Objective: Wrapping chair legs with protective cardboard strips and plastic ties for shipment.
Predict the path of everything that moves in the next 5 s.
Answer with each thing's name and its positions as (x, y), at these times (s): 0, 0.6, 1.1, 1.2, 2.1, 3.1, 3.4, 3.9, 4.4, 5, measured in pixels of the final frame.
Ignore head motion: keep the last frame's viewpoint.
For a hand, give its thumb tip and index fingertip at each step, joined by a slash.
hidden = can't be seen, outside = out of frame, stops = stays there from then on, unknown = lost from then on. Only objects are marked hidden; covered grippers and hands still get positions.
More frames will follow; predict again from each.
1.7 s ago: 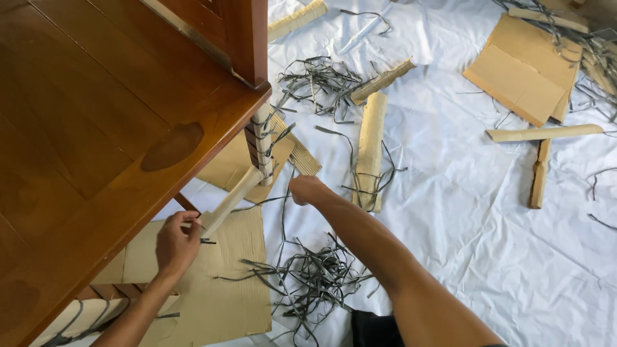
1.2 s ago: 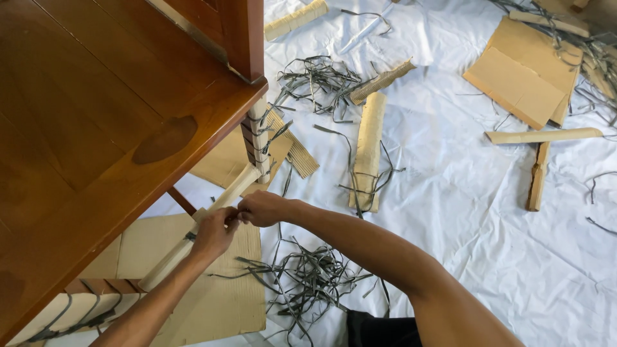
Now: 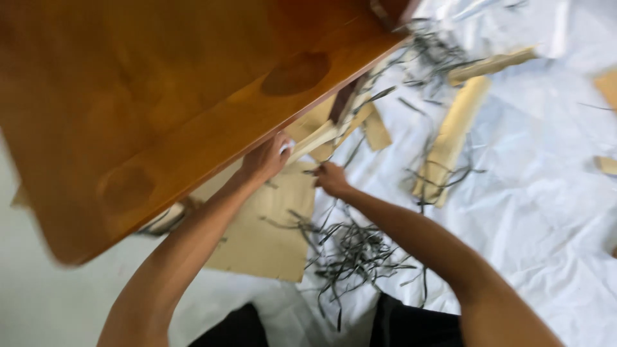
dark plastic tie: (308, 173) (293, 162) (293, 157) (296, 157) (302, 149) (301, 164) (304, 167) (304, 170) (308, 169) (308, 162)
left hand: (289, 146)/(286, 139) (298, 165)/(290, 155) (291, 153)/(284, 142) (293, 154)/(285, 149) (296, 143)/(295, 140) (298, 154)/(291, 151) (296, 154)/(291, 149) (294, 146)/(292, 153) (303, 146)/(297, 153) (308, 152)/(299, 147)
right hand: (319, 178)/(320, 173) (299, 156)/(290, 167) (293, 155)/(291, 170) (295, 155)/(291, 170) (314, 153)/(315, 157) (304, 167)/(301, 176) (304, 156)/(297, 160) (302, 160)/(300, 162) (305, 159)/(301, 163) (320, 168)/(318, 167)

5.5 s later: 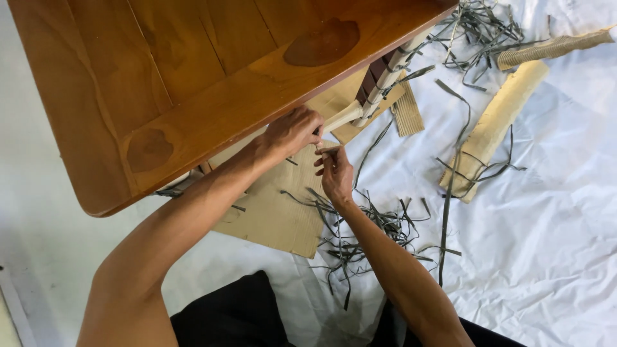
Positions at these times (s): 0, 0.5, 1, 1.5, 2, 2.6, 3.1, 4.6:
left hand: (322, 146)/(314, 138) (335, 151)/(329, 145) (327, 131)/(322, 130) (327, 129)/(314, 141) (322, 123)/(314, 127) (307, 113)/(308, 112) (311, 114)/(313, 121) (311, 141)/(315, 131)
right hand: (325, 153)/(323, 152) (322, 143)/(323, 139) (328, 143)/(327, 138) (325, 142)/(332, 141) (329, 143)/(334, 145) (335, 161)/(333, 168) (333, 142)/(328, 139) (314, 141)/(314, 143)

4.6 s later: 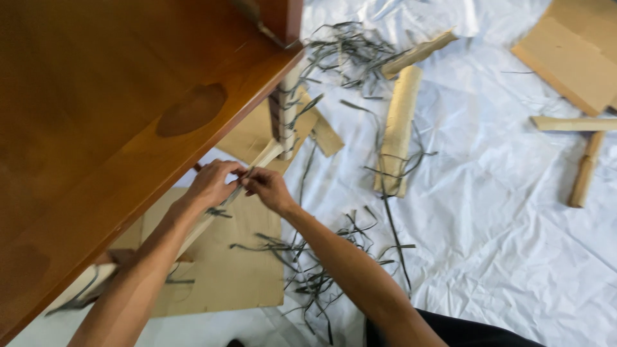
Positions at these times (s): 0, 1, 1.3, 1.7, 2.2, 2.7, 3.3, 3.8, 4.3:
dark plastic tie: (242, 180) (254, 177) (255, 178) (255, 180) (245, 187) (240, 194) stops
long dark plastic tie: (386, 200) (386, 200) (386, 200) (386, 200) (386, 200) (386, 200) (386, 200) (393, 189) (498, 209)
tangled bunch of dark plastic ties: (330, 258) (330, 258) (330, 258) (330, 258) (330, 258) (326, 248) (341, 249) stops
left hand: (241, 181)/(244, 171) (251, 170)/(252, 166) (252, 173)/(248, 169) (250, 174)/(245, 162) (241, 177)/(237, 168) (269, 242)/(273, 230) (318, 268)/(316, 239) (298, 255)/(295, 235) (297, 251)/(294, 231)
right hand: (246, 180)/(246, 182) (257, 176)/(262, 175) (256, 176)/(261, 174) (258, 186)/(263, 185) (334, 182)/(335, 171) (351, 249)/(326, 242) (360, 212)/(357, 200) (387, 189)/(390, 188) (504, 181)/(515, 180)

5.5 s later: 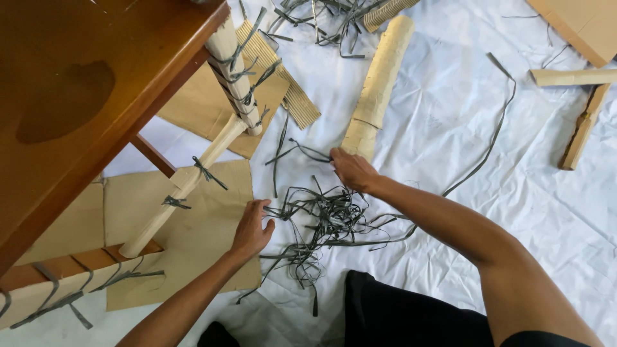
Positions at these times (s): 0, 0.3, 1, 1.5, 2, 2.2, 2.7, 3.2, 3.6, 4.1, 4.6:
dark plastic tie: (323, 157) (407, 109) (347, 160) (259, 150) (221, 137) (227, 128) (213, 123) (195, 128) (182, 121) (224, 135) (221, 127)
curled corrugated cardboard strip: (379, 87) (406, 61) stops
left hand: (273, 221)/(269, 201) (272, 220)/(268, 201) (271, 211)/(268, 194) (207, 129)/(204, 123) (230, 121)/(221, 113) (229, 115)/(227, 108) (210, 107)/(205, 106) (210, 126)/(211, 120) (210, 115)/(206, 118) (215, 110)/(210, 112) (215, 111)/(210, 111)
right hand: (336, 162)/(336, 158) (408, 122)/(413, 115) (363, 132)/(357, 136) (278, 146)/(277, 148) (237, 137)/(232, 141) (236, 132)/(230, 133) (236, 130)/(235, 136) (224, 117)/(230, 121) (213, 106)/(218, 115) (249, 135)/(247, 145) (240, 130)/(242, 137)

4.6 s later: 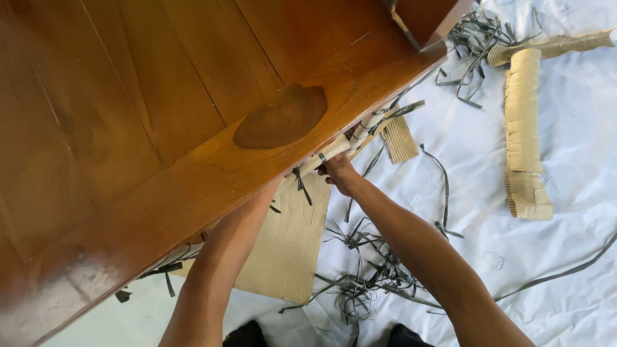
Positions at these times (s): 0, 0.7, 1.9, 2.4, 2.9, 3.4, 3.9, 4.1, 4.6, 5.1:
dark plastic tie: (322, 157) (319, 149) (322, 166) (316, 160) (316, 160) (313, 161) (312, 164) (308, 164) (327, 171) (320, 163)
left hand: (307, 130)/(299, 127) (310, 134)/(298, 132) (331, 162)/(320, 158) (312, 154)/(308, 153) (315, 148)/(303, 161) (304, 145)/(297, 147) (298, 133)/(299, 142) (290, 132)/(292, 142) (323, 166)/(322, 160) (321, 164)/(314, 161)
right hand: (318, 152)/(318, 159) (330, 168)/(329, 162) (319, 167)/(315, 162) (320, 176)/(319, 168) (316, 169)/(327, 167) (322, 171)/(329, 169) (323, 184)/(324, 183) (327, 190)/(327, 188) (334, 176)/(336, 174) (326, 173)/(325, 163)

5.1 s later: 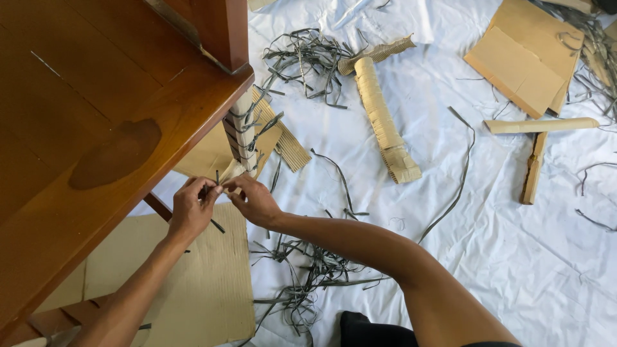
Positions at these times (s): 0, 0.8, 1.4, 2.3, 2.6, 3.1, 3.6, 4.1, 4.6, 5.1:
dark plastic tie: (220, 187) (220, 188) (216, 179) (221, 183) (226, 181) (223, 175) (227, 177) (222, 176) stops
left hand: (221, 187)/(215, 187) (210, 188)/(210, 187) (219, 183)/(209, 180) (218, 188)/(218, 182) (218, 188)/(218, 182) (219, 183)/(217, 180) (223, 178)/(219, 175) (224, 176)/(222, 174) (218, 176)/(205, 172) (227, 179)/(223, 180)
right hand: (228, 194)/(225, 186) (226, 186)/(224, 182) (220, 184)/(217, 181) (223, 179)/(225, 184) (223, 176)/(230, 177) (224, 174)/(231, 168) (229, 177)/(234, 173) (227, 177)/(230, 175) stops

